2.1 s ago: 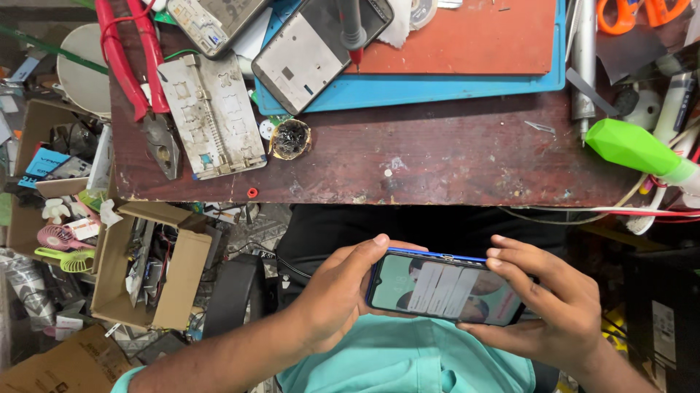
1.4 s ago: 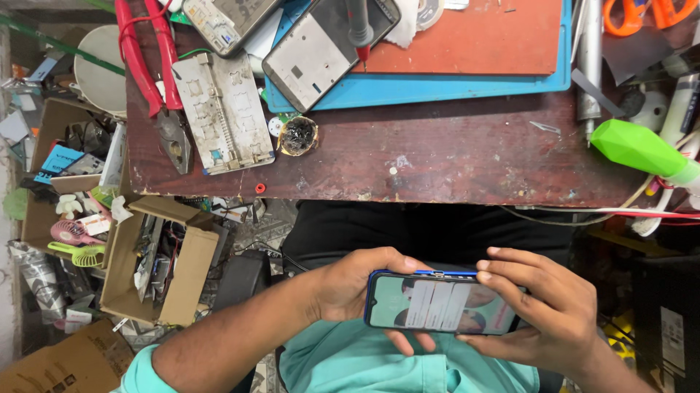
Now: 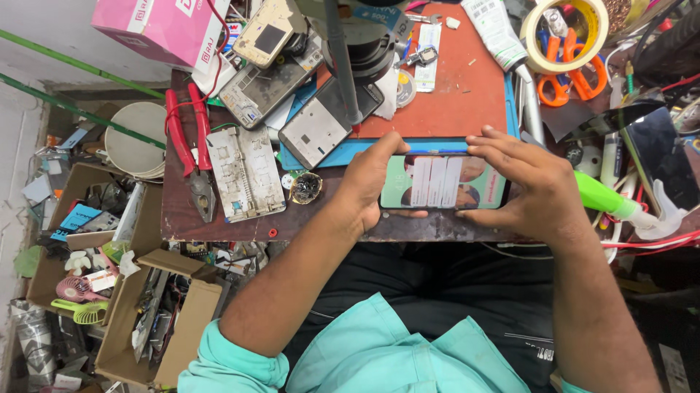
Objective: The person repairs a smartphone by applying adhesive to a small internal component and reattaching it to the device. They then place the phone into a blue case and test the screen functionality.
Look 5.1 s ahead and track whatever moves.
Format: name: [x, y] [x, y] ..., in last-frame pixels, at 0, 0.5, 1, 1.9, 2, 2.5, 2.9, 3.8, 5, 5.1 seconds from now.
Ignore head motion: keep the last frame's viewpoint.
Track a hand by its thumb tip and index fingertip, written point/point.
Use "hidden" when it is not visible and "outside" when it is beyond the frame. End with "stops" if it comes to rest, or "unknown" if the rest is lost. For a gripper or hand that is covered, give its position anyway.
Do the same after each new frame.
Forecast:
black touchscreen smartphone: [444, 182] [442, 192] [463, 187] [486, 188] [473, 198] [439, 206] [435, 205] [433, 204] stops
blue phone back cover: [442, 156] [436, 161] [421, 175] [432, 205] [426, 195] [428, 180] stops
left hand: [402, 144]/[415, 154] [398, 137]/[404, 155] [400, 151]/[410, 160] [411, 156]/[401, 161] [396, 145]/[402, 162] [385, 153]/[402, 161] [386, 158]/[400, 167] [388, 159]/[397, 172] [393, 171]/[394, 170] [393, 171]/[394, 170]
right hand: [468, 210]/[472, 151] [466, 216]/[469, 157] [488, 220]/[492, 154] [515, 229]/[515, 156] [504, 236]/[499, 166] [466, 240]/[461, 177] [462, 241]/[458, 180] [460, 237]/[456, 179] [452, 236]/[450, 177] [451, 234]/[450, 177]

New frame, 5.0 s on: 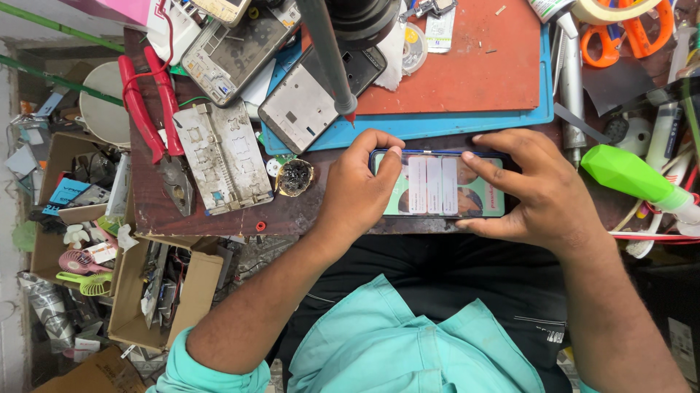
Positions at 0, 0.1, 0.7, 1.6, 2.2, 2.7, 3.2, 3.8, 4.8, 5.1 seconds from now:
black touchscreen smartphone: [439, 186] [439, 186] [437, 183] [440, 200] [473, 214] [478, 196] [490, 211] [531, 192] [508, 156] [505, 183]
blue phone back cover: [436, 157] [437, 157] [437, 155] [441, 167] [473, 210] [479, 185] [490, 205] [532, 186] [512, 141] [507, 177]
left hand: [397, 151]/[398, 149] [397, 151]/[398, 148] [397, 148]/[400, 146] [413, 174]/[411, 148] [423, 220]/[432, 205] [444, 201]/[439, 186] [435, 227]/[458, 211] [498, 218]/[502, 176] [471, 168]/[490, 133] [481, 176]/[504, 164]
right hand: [462, 224]/[463, 160] [462, 223]/[463, 160] [459, 224]/[462, 165] [495, 202]/[480, 179] [494, 235]/[542, 195] [538, 182]/[532, 173] [552, 236]/[556, 203] [562, 189]/[571, 169] [545, 163]/[548, 136] [525, 183]/[535, 162]

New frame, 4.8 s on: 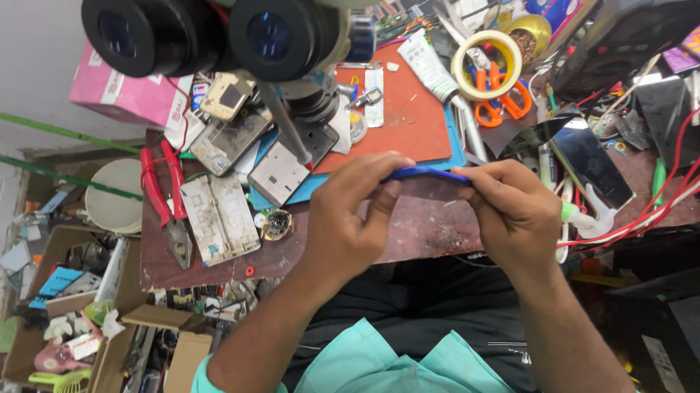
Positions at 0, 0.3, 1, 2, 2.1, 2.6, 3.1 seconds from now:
black touchscreen smartphone: [429, 184] [431, 204] [399, 200] [419, 203] [422, 210] [420, 230] [396, 227]
blue phone back cover: [429, 174] [430, 199] [399, 197] [421, 191] [424, 201] [420, 226] [395, 218]
left hand: [401, 194]/[406, 167] [413, 201]/[422, 187] [405, 209]/[420, 186] [372, 181]/[379, 160] [389, 201]/[386, 170] [409, 223]/[396, 211] [329, 213]/[334, 199]
right hand: [462, 189]/[456, 169] [448, 204]/[446, 186] [455, 211]/[462, 188] [434, 228]/[439, 208] [435, 231]/[439, 210] [431, 233]/[435, 206] [445, 244]/[452, 213]

